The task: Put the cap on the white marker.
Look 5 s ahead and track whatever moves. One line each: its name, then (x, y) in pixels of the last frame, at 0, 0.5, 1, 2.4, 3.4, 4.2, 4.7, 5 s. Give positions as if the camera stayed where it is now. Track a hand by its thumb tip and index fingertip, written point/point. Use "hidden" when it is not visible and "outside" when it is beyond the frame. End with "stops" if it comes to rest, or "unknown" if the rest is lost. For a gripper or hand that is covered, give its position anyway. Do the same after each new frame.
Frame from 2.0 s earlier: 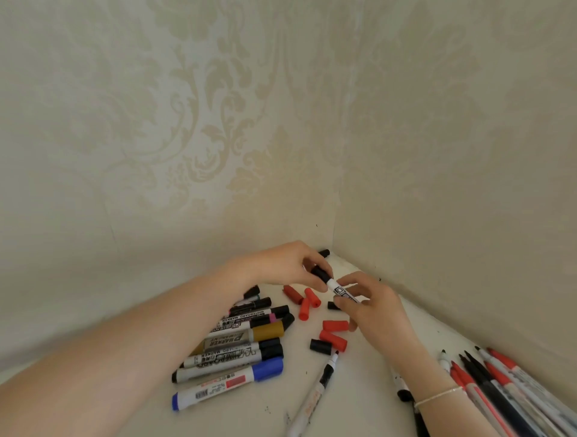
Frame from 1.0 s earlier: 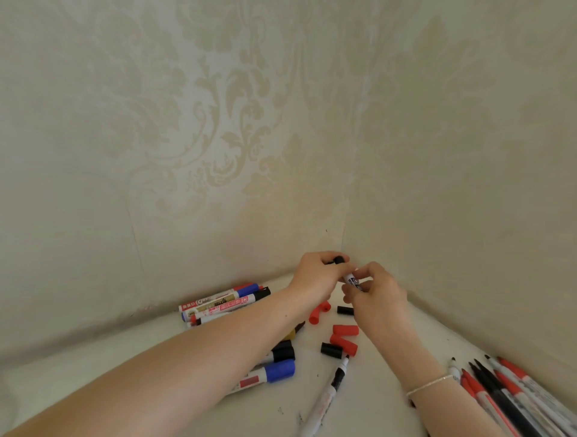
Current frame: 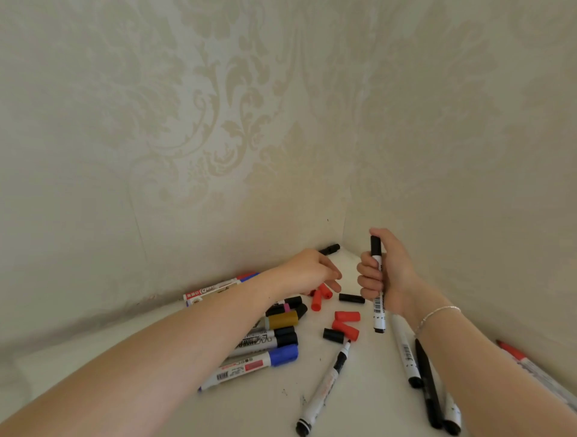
white marker with black cap and barcode: (378, 284) (369, 292) (315, 281) (237, 294) stops
white marker with black end: (406, 353) (406, 353) (406, 353) (406, 353) (382, 286) (353, 283) stops
black marker cap: (334, 335) (334, 335) (334, 335) (383, 279) (419, 254) (385, 254) (371, 260) (365, 256)
left hand: (336, 272)/(341, 275) (345, 282)/(349, 286) (324, 282)/(318, 272) (373, 321)/(343, 325) (388, 268)/(380, 275) (364, 268)/(357, 272) (366, 267)/(361, 280) (364, 255)/(359, 282)
right hand: (368, 232)/(383, 265) (370, 242)/(380, 268) (340, 246)/(328, 254) (385, 277)/(369, 272) (425, 248)/(426, 246) (391, 248)/(389, 245) (374, 254)/(369, 248) (364, 246)/(358, 245)

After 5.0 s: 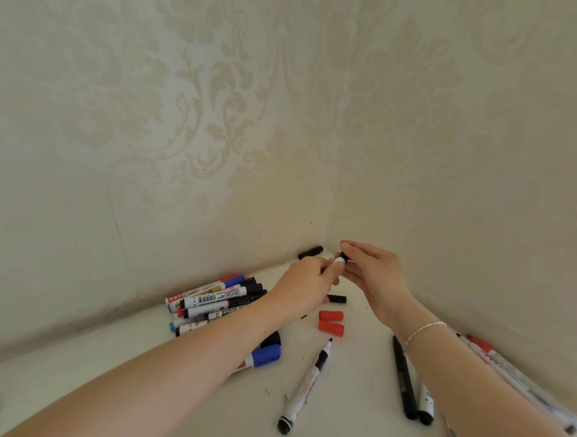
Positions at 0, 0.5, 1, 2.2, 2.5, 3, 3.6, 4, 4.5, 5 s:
white marker with black end: (328, 278) (327, 270) (321, 265) (335, 281) (341, 281) (327, 281) (227, 279) (224, 280) (212, 284) (212, 284)
black marker cap: (344, 256) (343, 252) (345, 254) (337, 243) (350, 248) (334, 246) (250, 276) (247, 276) stops
black marker cap: hidden hidden hidden hidden hidden hidden hidden hidden (340, 267) (370, 313)
left hand: (344, 255)/(339, 281) (343, 252)/(338, 275) (338, 261)/(332, 271) (325, 246)/(318, 245) (308, 239)/(303, 243) (328, 249)/(324, 247) (246, 279)/(245, 272) (244, 273)/(241, 269) (344, 270)/(346, 276) (367, 322)/(376, 322)
right hand: (344, 246)/(338, 245) (342, 244)/(337, 244) (343, 238)/(339, 247) (329, 231)/(330, 266) (344, 236)/(339, 264) (326, 234)/(317, 266) (325, 266)/(326, 257) (330, 286)/(325, 278) (396, 280)/(383, 278) (421, 351)/(428, 348)

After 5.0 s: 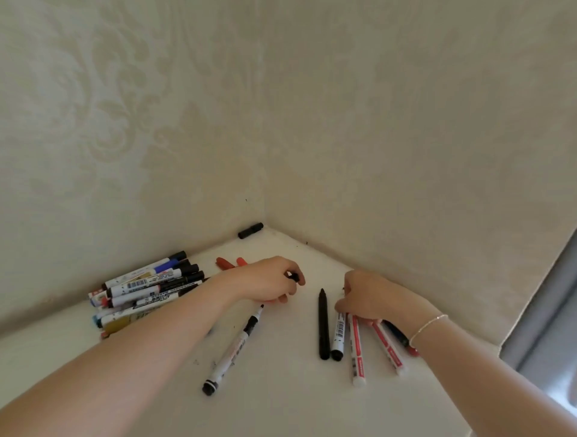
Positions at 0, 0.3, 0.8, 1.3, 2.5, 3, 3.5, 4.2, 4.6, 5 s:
all-black marker: (324, 324) (324, 324) (290, 286) (274, 261) (228, 253) (211, 249) (195, 237) (151, 234) (145, 270) (106, 259)
black marker cap: (217, 289) (217, 289) hidden hidden (221, 242) (223, 252) (221, 244) (176, 204) (187, 262) (186, 262)
black marker cap: (293, 276) (271, 260) (234, 298) (237, 301) (240, 295) stops
white marker with black lettering: (340, 330) (327, 323) (304, 323) stops
left hand: (294, 285)/(303, 284) (277, 269)/(275, 260) (247, 299)/(240, 295) (251, 298)/(250, 290) (234, 252)/(236, 239) (234, 246)/(235, 252) (237, 235)/(228, 243) (188, 205)/(184, 197) (186, 260)/(205, 252) (229, 280)/(216, 284)
right hand: (341, 303)/(348, 299) (317, 292)/(325, 292) (285, 270)/(295, 276) (274, 252)/(274, 259) (248, 254)/(235, 246) (242, 265)/(240, 258) (233, 254)/(235, 249) (250, 266)/(245, 265) (265, 281)/(266, 280) (239, 291)/(249, 281)

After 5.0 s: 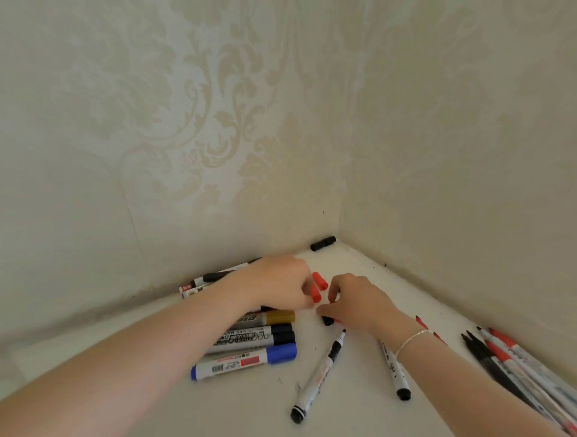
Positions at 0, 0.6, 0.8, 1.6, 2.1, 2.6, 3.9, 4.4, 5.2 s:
black marker cap: (327, 318) (348, 325) (353, 312) (392, 270) (402, 235) (366, 237) (345, 236) (324, 233) (303, 202)
white marker with black lettering: (394, 367) (394, 367) (394, 367) (426, 366) (352, 276) (337, 268) (329, 261) (304, 247) (285, 209)
white marker with black band: (318, 377) (309, 381) (309, 361) (321, 352) stops
left hand: (315, 297)/(301, 299) (329, 355)/(312, 355) (330, 337)/(318, 342) (433, 347)/(426, 338) (354, 263)/(356, 260) (350, 246)/(359, 253) (346, 236)/(356, 248) (321, 236)/(324, 247) (300, 204)/(304, 212)
right hand: (320, 308)/(329, 299) (344, 314)/(344, 299) (342, 302)/(348, 294) (389, 262)/(384, 265) (397, 232)/(400, 228) (364, 224)/(372, 228) (349, 220)/(349, 235) (339, 218)/(332, 230) (325, 250)/(317, 247)

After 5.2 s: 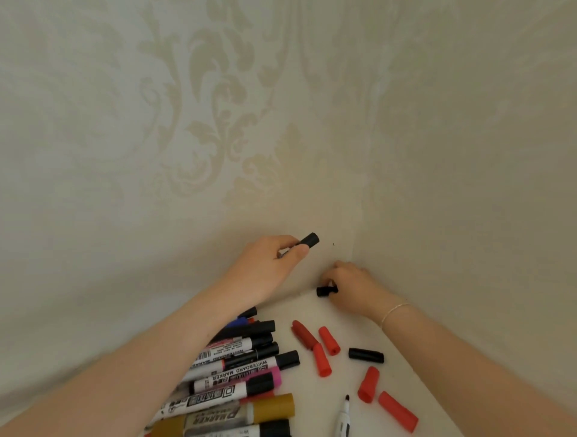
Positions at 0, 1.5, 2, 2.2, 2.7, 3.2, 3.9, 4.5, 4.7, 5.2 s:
black marker cap: (308, 241) (327, 366) (346, 372) (332, 337) (312, 322) (310, 322) (306, 313) (301, 306) (303, 302) (308, 300)
white marker with black lettering: (283, 255) (281, 414) (304, 416) (294, 389) (277, 383) (272, 381) (271, 372) (274, 360) (278, 357) (286, 351)
white marker with black band: (343, 422) (343, 422) (336, 430) (340, 386) (308, 351) (306, 351) (301, 342) (300, 338) (304, 338) (308, 341)
long black marker cap: (327, 290) (389, 400) (390, 335) (390, 329) (375, 321) (366, 323) (365, 321) (344, 320) (339, 317) (351, 314)
left hand: (304, 240)/(310, 250) (327, 387)/(324, 396) (355, 416)/(332, 414) (350, 364)/(349, 381) (337, 344)/(338, 358) (332, 344)/(334, 358) (325, 332)/(325, 338) (327, 327)/(327, 329) (329, 324)/(330, 321) (341, 326)/(332, 329)
right hand: (335, 289)/(325, 284) (370, 376)/(366, 373) (375, 322)/(373, 322) (377, 314)/(374, 313) (364, 303)/(370, 303) (356, 303)/(361, 303) (351, 301)/(350, 300) (340, 290)/(324, 302) (338, 287)/(322, 293) (325, 317)/(325, 301)

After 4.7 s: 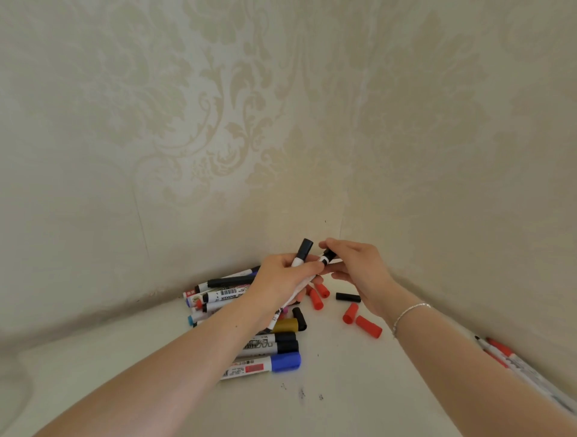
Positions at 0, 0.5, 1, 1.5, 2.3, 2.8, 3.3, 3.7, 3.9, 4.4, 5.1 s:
black marker cap: (305, 249) (308, 249) (294, 258) (272, 243) (281, 252) (285, 253) (293, 252) (293, 255) (299, 258) (301, 256) (309, 256)
white marker with black lettering: (288, 285) (292, 283) (277, 284) (258, 272) (264, 276) (267, 277) (274, 276) (274, 279) (280, 279) (283, 278) (292, 276)
white marker with black band: (303, 285) (306, 288) (294, 294) (271, 278) (278, 282) (282, 282) (288, 285) (288, 288) (292, 289) (294, 289) (298, 292)
long black marker cap: (329, 255) (337, 252) (345, 284) (340, 293) (332, 308) stops
black marker cap: (299, 319) (299, 319) (299, 319) (299, 319) (299, 319) (323, 243) (327, 247) (322, 252) (322, 256) stops
left hand: (322, 262)/(323, 262) (330, 264)/(324, 269) (314, 275)/(309, 281) (288, 248)/(287, 262) (293, 255)/(294, 267) (296, 256)/(299, 264) (307, 255)/(309, 263) (308, 259)/(309, 265) (314, 263)/(312, 272) (316, 264)/(313, 273) (322, 262)/(319, 280)
right hand: (328, 240)/(317, 246) (319, 259)/(319, 252) (337, 292)/(331, 284) (293, 295)/(285, 286) (306, 301)/(309, 304) (328, 243)/(324, 238) (326, 243)/(316, 242) (323, 247)/(312, 249) (320, 251)/(307, 256) (317, 240)/(302, 239) (322, 251)/(304, 249)

